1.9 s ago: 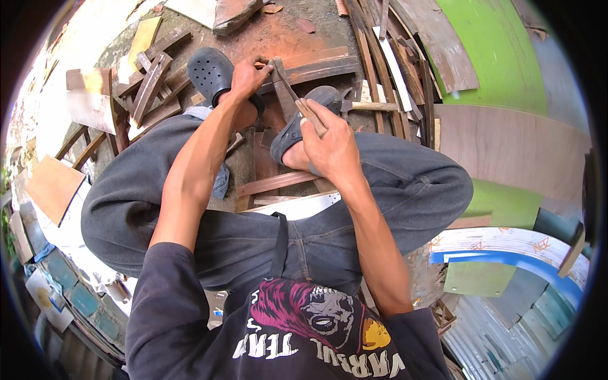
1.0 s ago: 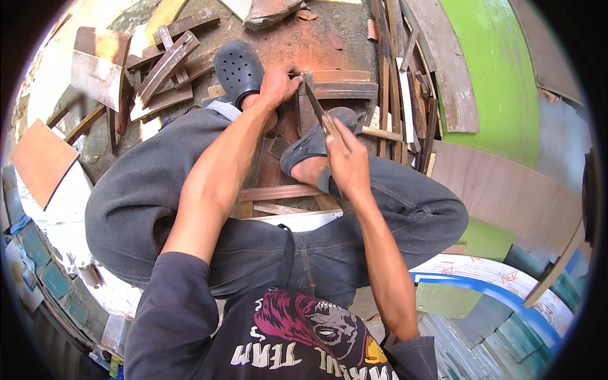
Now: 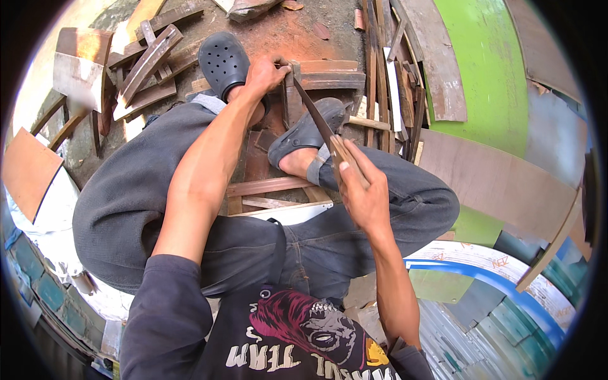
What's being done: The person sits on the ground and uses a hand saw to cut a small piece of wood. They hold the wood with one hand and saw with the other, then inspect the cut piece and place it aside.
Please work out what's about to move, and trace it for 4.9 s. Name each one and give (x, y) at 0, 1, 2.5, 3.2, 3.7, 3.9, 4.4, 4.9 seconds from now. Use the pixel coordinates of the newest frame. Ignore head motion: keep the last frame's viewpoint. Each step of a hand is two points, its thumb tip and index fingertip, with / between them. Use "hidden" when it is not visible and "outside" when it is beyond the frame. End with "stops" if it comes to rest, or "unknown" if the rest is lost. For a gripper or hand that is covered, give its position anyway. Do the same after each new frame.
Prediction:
hand saw with wooden handle: (321, 125) (322, 104) (338, 126) (325, 76) (327, 79) (331, 111) (327, 104) (325, 102)
short wood block with tenon ends: (293, 97) (297, 96) (300, 87) (309, 89) (311, 87) (302, 86) stops
left hand: (290, 70)/(284, 67) (306, 69)/(290, 58) (303, 54)/(298, 48) (311, 57)/(309, 48) (310, 58)/(309, 46) (303, 56)/(301, 44) stops
right hand: (341, 161)/(341, 143) (337, 125)/(338, 112) (356, 163)/(355, 144) (331, 85)/(332, 80) (336, 101)/(337, 93) (351, 140)/(351, 127) (347, 134)/(347, 122) (340, 133)/(343, 118)

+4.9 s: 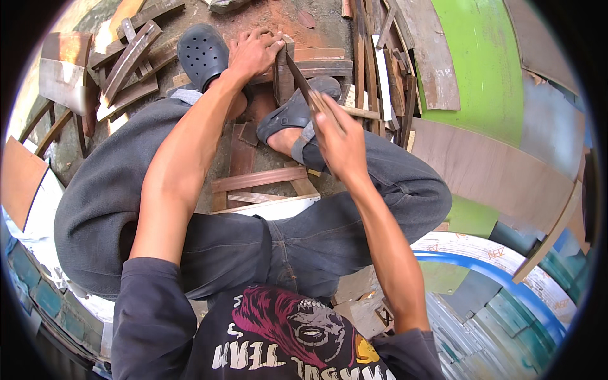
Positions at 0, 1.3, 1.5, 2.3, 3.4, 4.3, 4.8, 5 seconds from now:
hand saw with wooden handle: (304, 87) (302, 70) (305, 81) (302, 63) (362, 169) (366, 134) (383, 146) (382, 143)
small wood offcut: hidden hidden hidden hidden (267, 34) (247, 33) hidden hidden
left hand: (282, 45)/(280, 35) (286, 46)/(286, 35) (280, 46)/(280, 36) (280, 46)/(285, 35) (271, 23)/(256, 34) (236, 2)/(245, 17) (263, 36)/(260, 31) (295, 73)/(280, 57)
right hand: (321, 119)/(325, 104) (319, 87)/(320, 77) (325, 110)/(325, 96) (313, 84)/(313, 75) (371, 228)/(374, 205) (381, 197)/(382, 176) (391, 207)/(394, 186) (390, 208)/(394, 187)

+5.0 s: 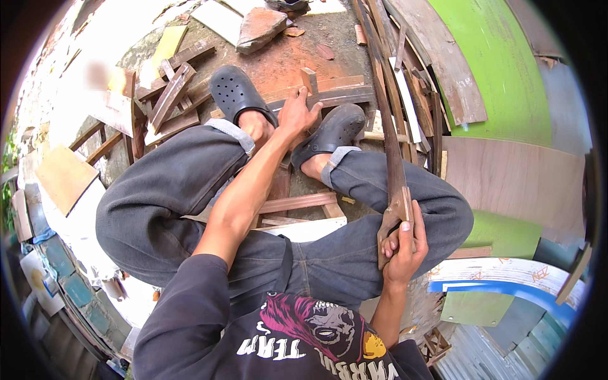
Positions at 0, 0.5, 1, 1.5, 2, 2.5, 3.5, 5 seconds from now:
hand saw with wooden handle: (393, 157) (387, 166) (399, 157) (451, 144) (454, 156) (429, 126) (441, 99) (371, 116)
short wood block with tenon ends: (310, 98) (314, 106) (334, 108) (407, 171) (417, 179) (384, 161) (389, 158) (308, 106)
left hand: (317, 103)/(303, 89) (324, 104)/(297, 88) (351, 105)/(322, 83) (416, 185)/(392, 119) (398, 205)/(395, 138) (378, 199)/(363, 125) (380, 202)/(369, 120) (319, 134)/(301, 89)
right hand: (406, 222)/(412, 201) (398, 237)/(406, 215) (409, 225)/(410, 208) (452, 162)/(450, 141) (448, 168)/(437, 162) (438, 155)/(416, 141) (429, 153)/(428, 138) (445, 226)/(441, 187)

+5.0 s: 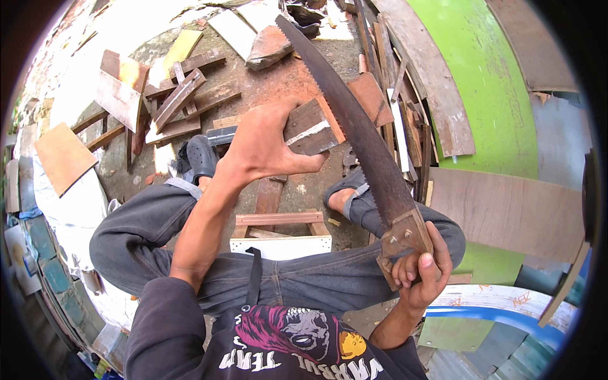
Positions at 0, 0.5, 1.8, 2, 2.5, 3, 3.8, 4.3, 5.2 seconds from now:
hand saw with wooden handle: (366, 142) (364, 142) (326, 148) (362, 138) (340, 136) (342, 116) (346, 147) (338, 116) (365, 95)
short wood block with tenon ends: (312, 128) (300, 112) (274, 103) (256, 100) (277, 107) (307, 135) (281, 113) (301, 132) (306, 138)
left hand: (317, 154)/(306, 111) (312, 137)/(292, 104) (279, 128)/(267, 107) (265, 121)/(246, 100) (279, 134)/(271, 97) (300, 155)/(296, 118) (286, 140)/(277, 104) (303, 157)/(292, 121) (308, 163)/(304, 121)
right hand: (424, 244)/(423, 210) (396, 271)/(412, 239) (365, 241)/(374, 214) (404, 259)/(423, 223) (405, 239)/(403, 208) (381, 210)/(384, 182) (407, 236)/(404, 206) (379, 205)/(383, 175) (395, 182)/(404, 150)

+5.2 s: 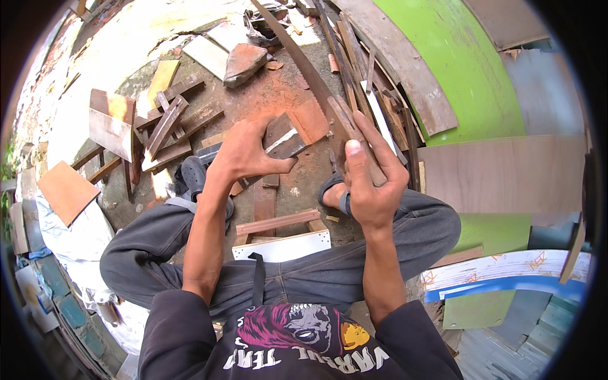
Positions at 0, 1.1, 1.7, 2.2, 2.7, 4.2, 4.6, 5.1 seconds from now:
hand saw with wooden handle: (318, 87) (280, 128) (422, 98) (402, 89) (294, 94) (349, 109) (375, 124) (375, 124)
short wood block with tenon ends: (281, 139) (282, 144) (255, 126) (300, 146) (292, 156) (233, 140) (242, 126) (254, 124)
left hand: (286, 161)/(278, 125) (281, 162)/(266, 133) (266, 146)/(256, 116) (324, 171)/(296, 141) (300, 153)/(294, 138) (193, 116)/(194, 108) (207, 101)/(208, 92) (211, 101)/(215, 93)
right hand: (362, 157)/(367, 128) (356, 192)/(359, 163) (425, 173)/(422, 152) (314, 135)/(324, 127) (291, 152)/(301, 138) (351, 162)/(350, 146) (352, 180)/(362, 173) (310, 126)/(307, 117)

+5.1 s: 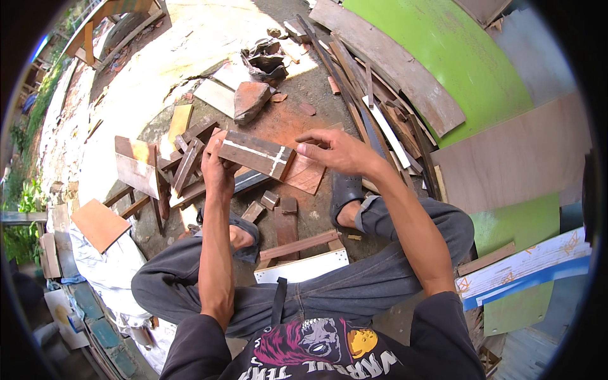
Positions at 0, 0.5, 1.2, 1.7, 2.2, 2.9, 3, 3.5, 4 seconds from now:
short wood block with tenon ends: (258, 156) (261, 158) (299, 189) (308, 194) (331, 175) (314, 173) stops
wood rail with white stripe: (187, 166) (187, 166) (188, 167) (192, 168) (194, 154) (194, 125) (196, 119) (230, 88) (231, 84)
joined wooden leg frame: (181, 144) (181, 144) (181, 144) (181, 144) (181, 144) (194, 114) (204, 130) (208, 114) (217, 113)
left hand: (218, 140)/(222, 132) (234, 167)/(245, 163) (187, 171)/(200, 185) (189, 166)/(199, 179) (196, 150)/(197, 176) (212, 121)/(202, 137) (213, 122)/(204, 132) (236, 133)/(215, 127) (247, 143)/(226, 125)
right hand: (300, 150)/(303, 141) (280, 172)/(273, 151) (304, 189)/(308, 178) (322, 172)/(331, 174) (353, 162)/(364, 155) (235, 136)/(224, 107) (234, 135)/(234, 111) (254, 115)/(268, 105) (249, 106)/(264, 102)

